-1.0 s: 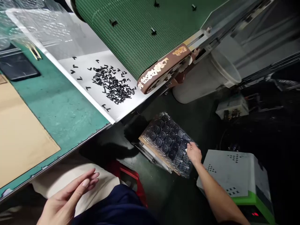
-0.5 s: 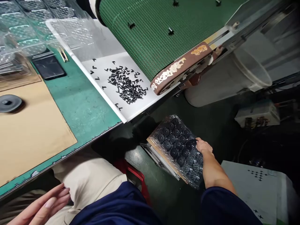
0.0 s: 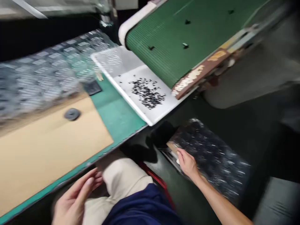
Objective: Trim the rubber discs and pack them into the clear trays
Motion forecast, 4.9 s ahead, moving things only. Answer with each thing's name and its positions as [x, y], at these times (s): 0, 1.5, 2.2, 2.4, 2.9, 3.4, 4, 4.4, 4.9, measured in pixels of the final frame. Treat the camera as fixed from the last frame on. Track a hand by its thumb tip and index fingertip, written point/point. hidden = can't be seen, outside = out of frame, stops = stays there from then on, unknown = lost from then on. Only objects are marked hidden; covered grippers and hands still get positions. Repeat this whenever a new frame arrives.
black rubber disc: [72, 114] [81, 116] [80, 133] [80, 134] [84, 167] outside outside outside outside
cream trimming tool: [178, 161] hidden hidden hidden [85, 180] [66, 208] outside outside outside
left hand: [95, 178]/[96, 171] [76, 144]/[76, 135] [68, 149]/[69, 145] [70, 149]/[70, 144] [75, 183]/[61, 166] outside outside outside outside
right hand: [179, 153]/[175, 150] [70, 115]/[78, 110] [74, 132]/[82, 128] [69, 134]/[73, 128] [67, 170]/[83, 175] [52, 203]/[65, 195] outside outside outside

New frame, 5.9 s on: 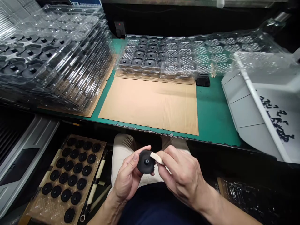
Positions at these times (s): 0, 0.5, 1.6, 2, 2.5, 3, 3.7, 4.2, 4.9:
black rubber disc: [146, 162] [148, 163] [143, 153] [145, 164] [137, 153] [135, 152] [134, 156] stops
cream trimming tool: [157, 158] [156, 158] [149, 150] [146, 156] [147, 153] [142, 154] [141, 163] [146, 154] [144, 165]
left hand: [139, 152]/[149, 148] [143, 150]/[154, 152] [134, 144]/[144, 141] [140, 148]/[152, 155] [130, 152]/[134, 141] [130, 156]/[132, 139] [127, 157]/[133, 142] [129, 152]/[137, 145] [129, 149]/[139, 146]
right hand: [163, 161]/[158, 163] [160, 160]/[158, 164] [150, 155]/[151, 158] [151, 158]/[149, 158] [150, 154]/[153, 163] [143, 155]/[147, 164] [145, 161]/[150, 171] [148, 160]/[151, 167] [148, 164]/[151, 169]

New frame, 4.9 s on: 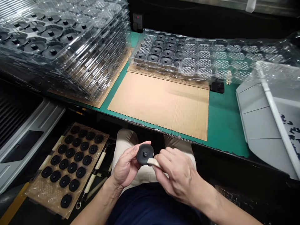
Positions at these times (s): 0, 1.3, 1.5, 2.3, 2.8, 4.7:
black rubber disc: [145, 154] [142, 149] [139, 150] [155, 154] [167, 156] hidden
cream trimming tool: [154, 162] [149, 157] [152, 154] [168, 169] [179, 178] hidden
left hand: [139, 145]/[148, 143] [144, 164]/[135, 139] [139, 163]/[132, 138] [151, 147]/[154, 138] [166, 141]/[167, 140] [201, 152]/[195, 146]
right hand: [158, 162]/[160, 168] [150, 160]/[153, 171] [154, 157]/[158, 167] [162, 152]/[163, 167] [176, 158]/[174, 173] outside

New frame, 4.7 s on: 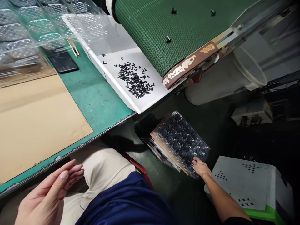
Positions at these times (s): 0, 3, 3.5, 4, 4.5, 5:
black smartphone: [61, 61] hidden hidden [70, 71] [73, 76] [75, 78]

